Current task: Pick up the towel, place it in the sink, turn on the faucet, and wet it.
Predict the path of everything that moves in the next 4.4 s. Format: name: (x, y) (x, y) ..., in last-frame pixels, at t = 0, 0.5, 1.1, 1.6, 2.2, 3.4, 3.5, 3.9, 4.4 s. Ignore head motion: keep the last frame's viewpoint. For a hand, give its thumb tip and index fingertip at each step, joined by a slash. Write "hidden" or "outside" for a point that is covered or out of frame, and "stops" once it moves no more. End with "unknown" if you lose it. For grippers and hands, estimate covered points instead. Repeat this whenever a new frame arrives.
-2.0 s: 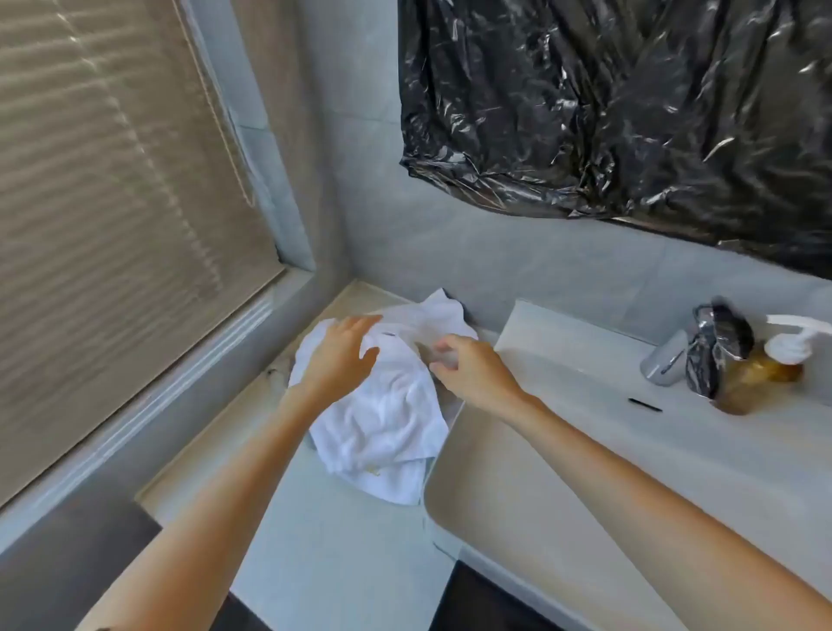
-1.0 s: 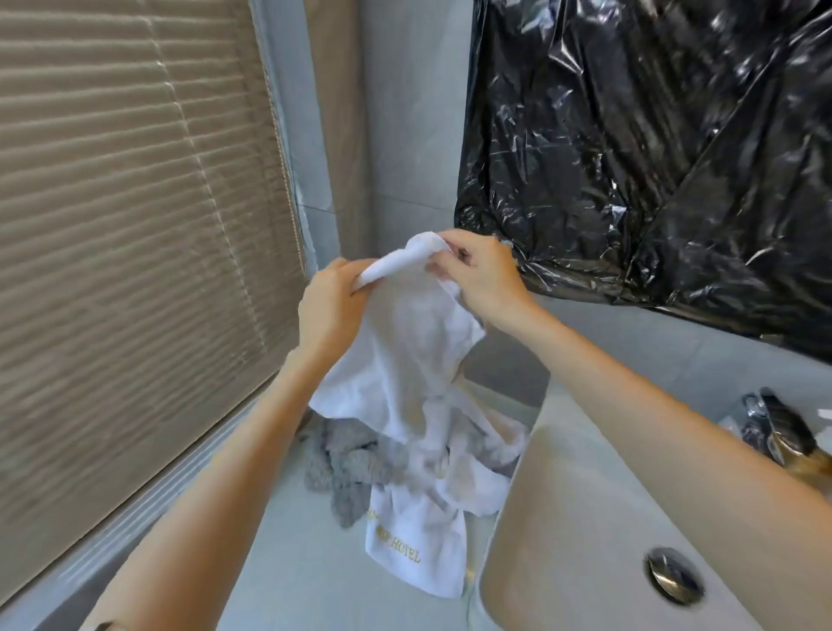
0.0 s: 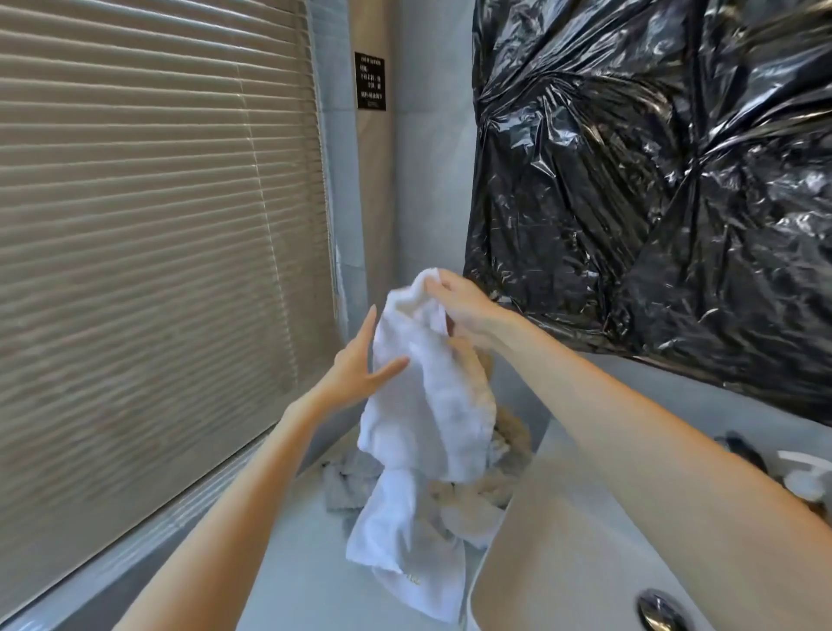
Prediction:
white towel with gold logo: (422, 410) (418, 323) (546, 340) (766, 544) (654, 600) outside outside outside outside
left hand: (417, 357)/(377, 307) (353, 271)/(357, 291) (568, 201)/(570, 229) (700, 367)/(719, 378) (655, 488)/(656, 489) (689, 513)/(684, 521) (688, 512)/(679, 516) (702, 526)/(688, 525) (706, 513)/(710, 532)
right hand: (429, 279)/(415, 292) (485, 238)/(483, 236) (557, 299)/(582, 238) (713, 448)/(747, 408) (775, 543)/(774, 539) (763, 487)/(745, 461) (763, 488)/(745, 462) (768, 482)/(746, 445) (755, 463)/(746, 454)

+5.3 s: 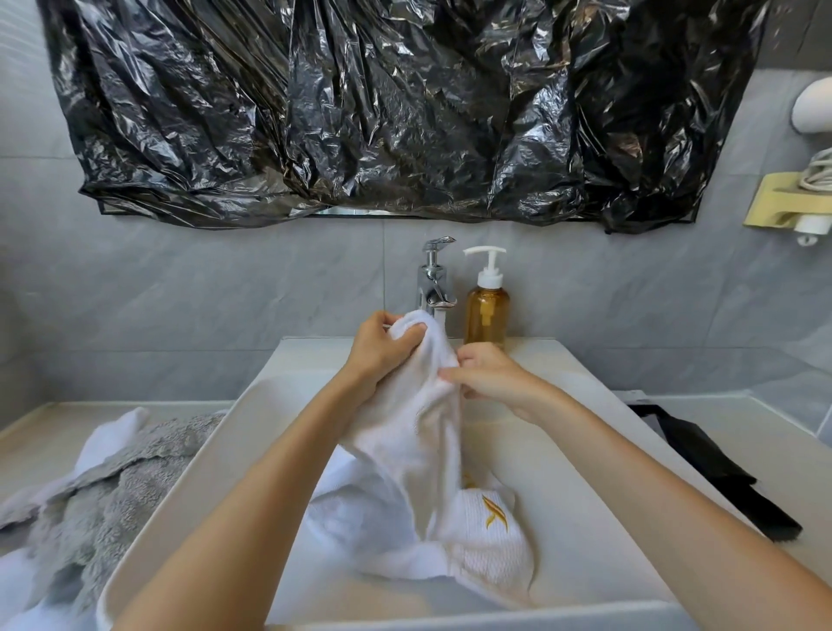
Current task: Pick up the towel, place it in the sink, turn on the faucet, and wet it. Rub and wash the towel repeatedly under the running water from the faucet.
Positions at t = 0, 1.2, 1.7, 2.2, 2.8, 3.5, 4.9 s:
white towel with gold logo: (416, 468) (438, 446) (432, 468) (467, 405) (476, 426) (468, 463) (474, 442)
left hand: (427, 325)/(407, 326) (436, 361)/(427, 385) (438, 341)/(434, 351) (348, 334)/(354, 324) (427, 361)/(431, 350) (422, 422)/(402, 411) (428, 341)/(408, 364)
right hand: (435, 373)/(445, 376) (524, 287)/(515, 300) (457, 343)/(456, 356) (524, 307)/(514, 298) (550, 341)/(553, 324) (472, 387)/(470, 390) (478, 332)/(475, 355)

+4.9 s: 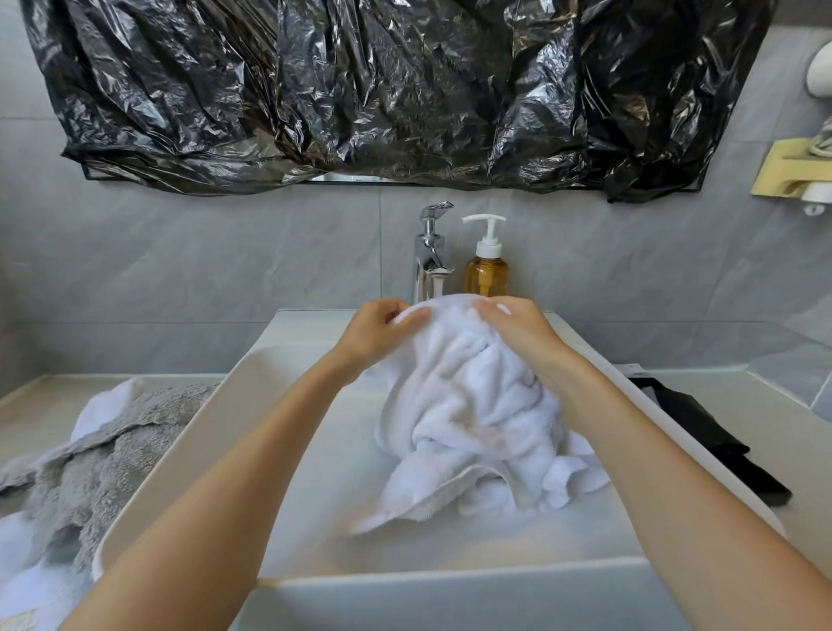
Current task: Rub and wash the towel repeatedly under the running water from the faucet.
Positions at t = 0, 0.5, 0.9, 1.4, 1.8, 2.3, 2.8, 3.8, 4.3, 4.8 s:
white towel with gold logo: (471, 410) (471, 415) (463, 427) (447, 409) (434, 412) (436, 410) (450, 379) (442, 399) (440, 407) (426, 376)
left hand: (424, 310)/(405, 333) (412, 316)/(409, 320) (428, 310)/(422, 315) (393, 299)/(395, 313) (317, 303)/(319, 312) (415, 317)/(425, 330) (362, 300)/(374, 299) (381, 296)/(386, 313) (419, 276)/(422, 309) (379, 280)/(368, 294)
right hand: (476, 300)/(472, 324) (505, 289)/(518, 292) (452, 332)/(465, 336) (465, 297)/(477, 308) (465, 355)/(468, 346) (447, 310)/(463, 295) (470, 304)/(480, 288) (442, 302)/(449, 318) (428, 311)/(430, 324) (454, 279)/(458, 294)

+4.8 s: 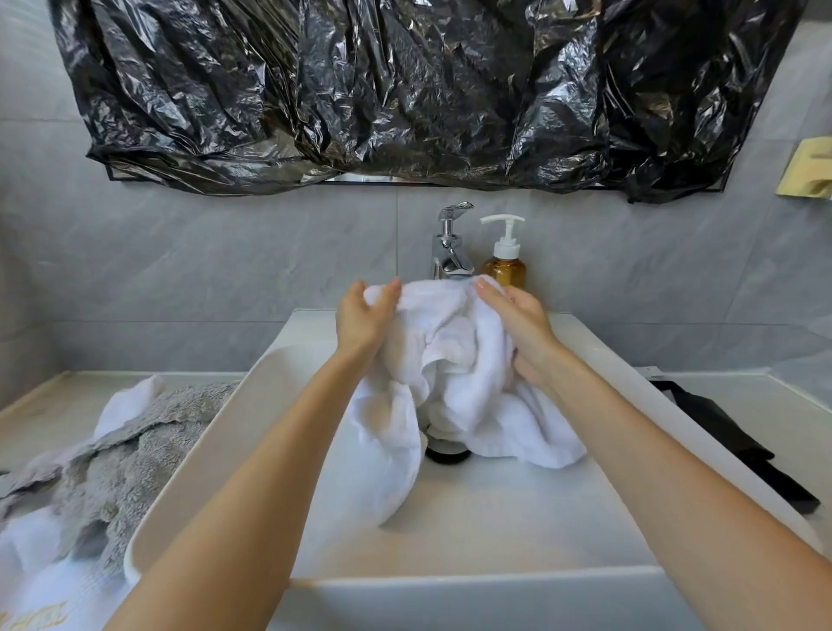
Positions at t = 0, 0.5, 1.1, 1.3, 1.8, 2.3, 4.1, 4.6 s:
white towel with gold logo: (445, 377) (442, 411) (445, 391) (430, 392) (431, 392) (443, 399) (445, 380) (425, 390)
left hand: (397, 280)/(387, 295) (434, 299)/(439, 335) (435, 295)/(430, 304) (404, 294)/(398, 298) (404, 315)/(416, 318) (469, 290)/(450, 328) (447, 351)/(416, 359) (420, 294)/(408, 315)
right hand: (473, 280)/(477, 295) (459, 299)/(440, 313) (493, 287)/(477, 296) (437, 321)/(428, 345) (454, 292)/(450, 309) (480, 294)/(465, 322) (526, 274)/(505, 298) (435, 324)/(428, 347)

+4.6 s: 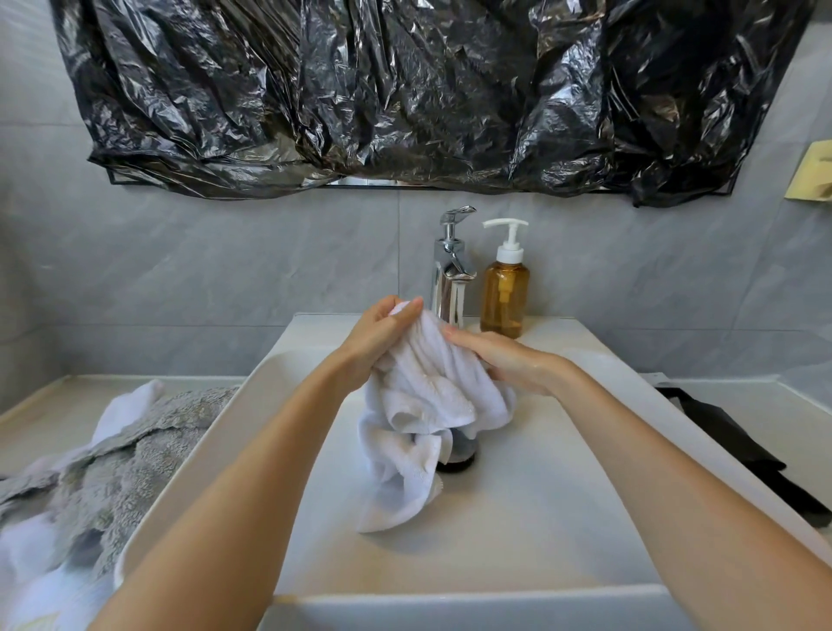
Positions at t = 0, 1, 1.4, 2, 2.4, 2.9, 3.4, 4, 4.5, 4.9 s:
white towel with gold logo: (426, 397) (440, 411) (452, 374) (434, 398) (447, 398) (449, 410) (448, 401) (472, 382) (443, 374) (459, 401)
left hand: (422, 299)/(409, 321) (461, 295)/(472, 328) (449, 373)/(435, 350) (443, 326)/(423, 324) (427, 307)/(445, 329) (458, 303)/(462, 337) (408, 364)/(407, 353) (479, 352)/(458, 375) (413, 304)/(426, 325) (443, 301)/(453, 325)
right hand: (437, 330)/(430, 352) (496, 296)/(472, 319) (538, 270)/(507, 286) (450, 315)/(452, 328) (463, 285)/(460, 315) (485, 316)/(473, 327) (488, 327)/(490, 337) (510, 287)/(494, 296) (453, 300)/(447, 332) (481, 321)/(473, 330)

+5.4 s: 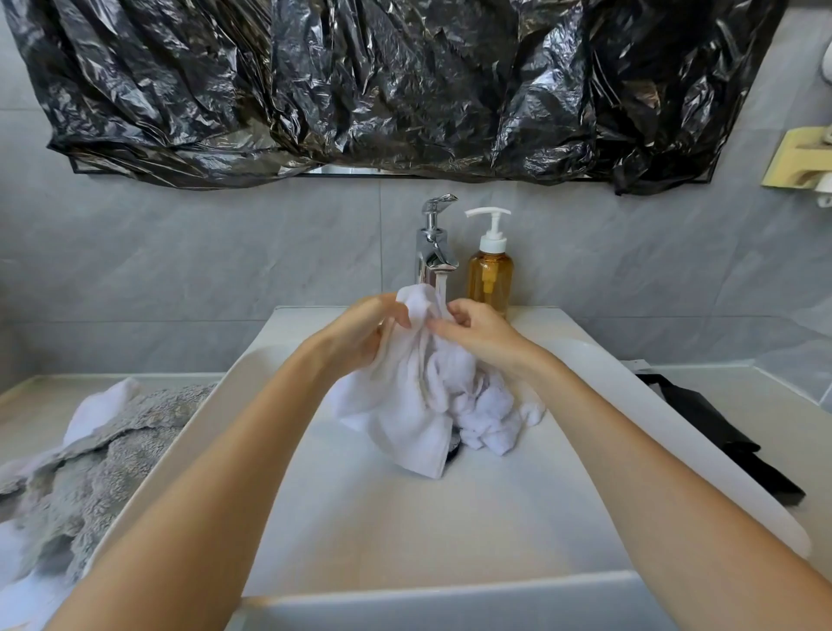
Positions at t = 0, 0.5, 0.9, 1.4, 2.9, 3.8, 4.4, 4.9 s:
white towel with gold logo: (429, 384) (464, 356) (449, 360) (453, 390) (447, 396) (428, 404) (434, 369) (415, 381)
left hand: (412, 328)/(428, 320) (438, 348)/(421, 326) (387, 298)/(401, 301) (433, 295)/(447, 321) (433, 307)/(450, 337) (396, 419)/(415, 364) (443, 353)/(433, 344) (399, 295)/(419, 314)
right hand: (419, 315)/(439, 329) (497, 287)/(491, 264) (449, 287)/(457, 308) (467, 308)/(461, 330) (459, 292)/(453, 317) (456, 419)/(447, 393) (462, 299)/(463, 317) (434, 302)/(420, 338)

